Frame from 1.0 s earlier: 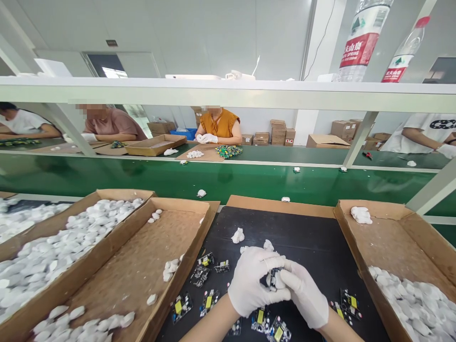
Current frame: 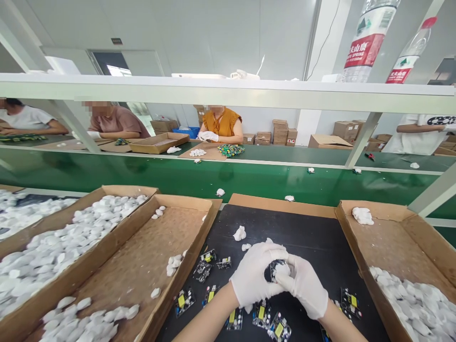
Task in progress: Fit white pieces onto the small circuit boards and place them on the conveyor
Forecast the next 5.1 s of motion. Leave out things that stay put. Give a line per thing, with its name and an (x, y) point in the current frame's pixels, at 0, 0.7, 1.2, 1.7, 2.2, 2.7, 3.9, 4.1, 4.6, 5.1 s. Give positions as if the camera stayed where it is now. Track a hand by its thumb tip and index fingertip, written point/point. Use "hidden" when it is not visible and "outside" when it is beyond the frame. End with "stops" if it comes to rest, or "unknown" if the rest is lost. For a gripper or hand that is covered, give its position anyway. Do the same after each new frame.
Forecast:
small circuit board with white pieces: (279, 271) (277, 273) (278, 274) (276, 270) (275, 272) (275, 266) (276, 269) (274, 266) (275, 268) (309, 235)
left hand: (282, 279)/(291, 259) (298, 296)/(292, 262) (297, 304)/(290, 260) (288, 276)/(287, 257) (287, 281)/(288, 257) (283, 276)/(284, 254) (282, 273)/(283, 255) (282, 272)/(283, 254) (290, 286)/(283, 248) (243, 237)/(242, 232)
right hand: (270, 277)/(267, 266) (279, 280)/(267, 276) (283, 271)/(273, 283) (277, 265)/(268, 277) (281, 267)/(277, 282) (278, 261)/(275, 269) (270, 274)/(272, 271) (275, 265)/(272, 270) (277, 264)/(275, 267) (309, 235)/(309, 235)

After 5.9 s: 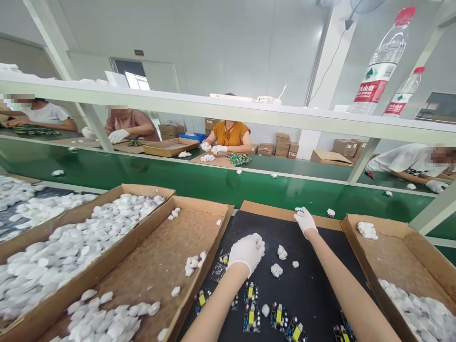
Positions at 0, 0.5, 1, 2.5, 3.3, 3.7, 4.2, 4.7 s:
small circuit board with white pieces: (299, 211) (301, 211) (305, 208) (358, 211) stops
clump of white pieces: hidden hidden hidden (293, 258) (293, 259) (270, 242) (255, 231) (255, 231)
left hand: (262, 246)/(262, 244) (262, 247)/(261, 247) (262, 247)/(262, 247) (297, 263)/(288, 259) (297, 266)/(296, 259) (269, 236)/(268, 229) (267, 244)/(276, 242) (284, 330)/(295, 310)

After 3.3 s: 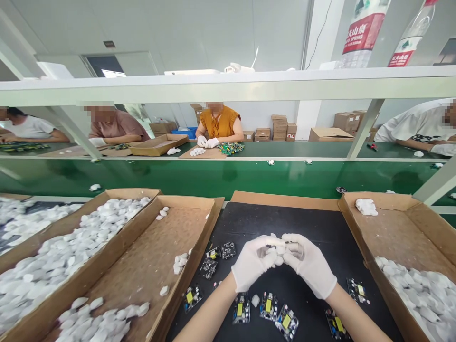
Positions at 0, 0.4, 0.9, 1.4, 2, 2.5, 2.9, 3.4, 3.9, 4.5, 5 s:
small black circuit board with yellow transformer: (269, 306) (269, 306) (269, 306) (270, 305) (272, 255) (278, 247) (277, 257) (279, 258) (278, 263) (282, 267) (285, 265)
clump of white pieces: (276, 250) (255, 232) (241, 222) stops
left hand: (283, 256)/(284, 247) (255, 225)/(256, 219) (254, 234)/(264, 231) (273, 319)/(285, 298) (277, 258)/(273, 246) (278, 259)/(279, 233) (284, 266)/(280, 248) (286, 267)/(282, 253) (286, 269)/(282, 265) (289, 275)/(284, 259) (289, 275)/(284, 262)
right hand: (281, 255)/(281, 242) (292, 239)/(290, 232) (291, 251)/(282, 249) (291, 252)/(286, 253) (282, 264)/(280, 255) (290, 249)/(289, 246) (287, 259)/(275, 241) (281, 267)/(275, 255) (281, 262)/(277, 263) (281, 271)/(275, 268) (278, 262)/(276, 265)

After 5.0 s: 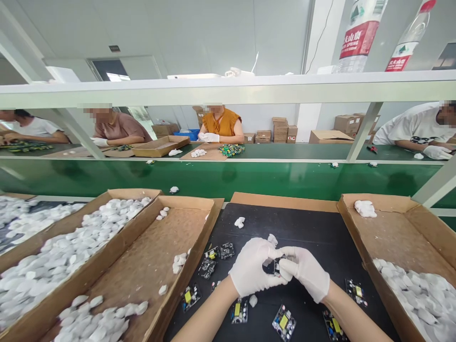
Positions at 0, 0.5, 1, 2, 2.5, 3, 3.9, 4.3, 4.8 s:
small black circuit board with yellow transformer: (282, 265) (281, 257) (277, 258) (279, 267) (275, 270) (275, 266) (276, 271) (275, 270) (275, 267)
left hand: (286, 275)/(282, 262) (282, 278)/(283, 248) (283, 270)/(282, 251) (290, 290)/(293, 258) (296, 293)/(290, 257) (285, 276)/(289, 252) (288, 275)/(290, 253) (291, 286)/(289, 258) (287, 276)/(292, 257)
right hand: (275, 261)/(274, 265) (277, 261)/(276, 258) (276, 266)/(274, 262) (273, 271)/(272, 269) (274, 265)/(272, 278) (271, 269)/(266, 277) (269, 267)/(283, 278) (271, 273)/(283, 276) (272, 266)/(285, 276)

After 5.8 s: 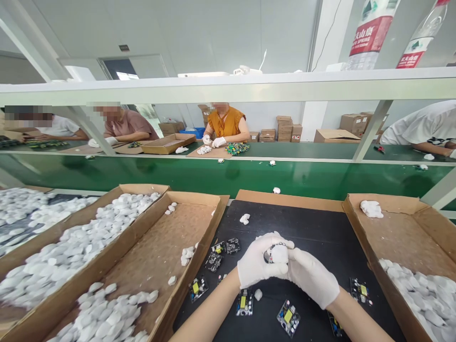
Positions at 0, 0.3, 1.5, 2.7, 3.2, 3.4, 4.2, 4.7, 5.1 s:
small black circuit board with yellow transformer: (277, 255) (284, 260) (280, 195) (298, 200) stops
clump of white pieces: (245, 219) (245, 219) hidden (264, 234) (279, 249) (270, 236) (241, 226) stops
left hand: (295, 273)/(294, 249) (296, 294)/(300, 255) (254, 229)/(246, 211) (265, 240)/(265, 235) (281, 248)/(274, 242) (273, 233)/(267, 232) (261, 240)/(266, 237) (272, 247)/(278, 243) (268, 243)/(272, 242)
right hand: (289, 250)/(279, 266) (288, 257)/(279, 262) (284, 192)/(286, 196) (274, 245)/(272, 228) (288, 240)/(285, 252) (291, 240)/(289, 235) (283, 257)/(279, 250) (288, 246)/(288, 251) (304, 244)/(304, 240)

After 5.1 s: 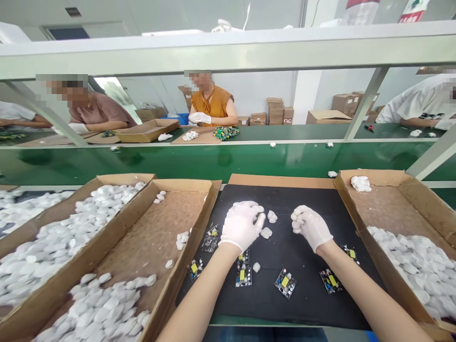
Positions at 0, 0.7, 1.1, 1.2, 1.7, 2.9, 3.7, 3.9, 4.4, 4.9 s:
small black circuit board with yellow transformer: (286, 283) (290, 234) (271, 230) (271, 226) (271, 228) (278, 236) (277, 244) stops
left hand: (264, 221)/(268, 219) (290, 247)/(292, 230) (280, 236)/(267, 224) (277, 236)/(263, 226) (278, 239)/(271, 214) (280, 243)/(283, 223) (281, 248)/(283, 230) (283, 249)/(285, 233) (284, 253)/(288, 234) (286, 268)/(291, 234)
right hand: (299, 218)/(299, 215) (294, 206)/(291, 206) (290, 210)/(289, 209) (286, 217)/(283, 216) (278, 231)/(276, 228) (284, 233)/(281, 243) (278, 242)/(280, 250) (278, 244)/(281, 251) (279, 238)/(276, 248) (280, 245)/(281, 250)

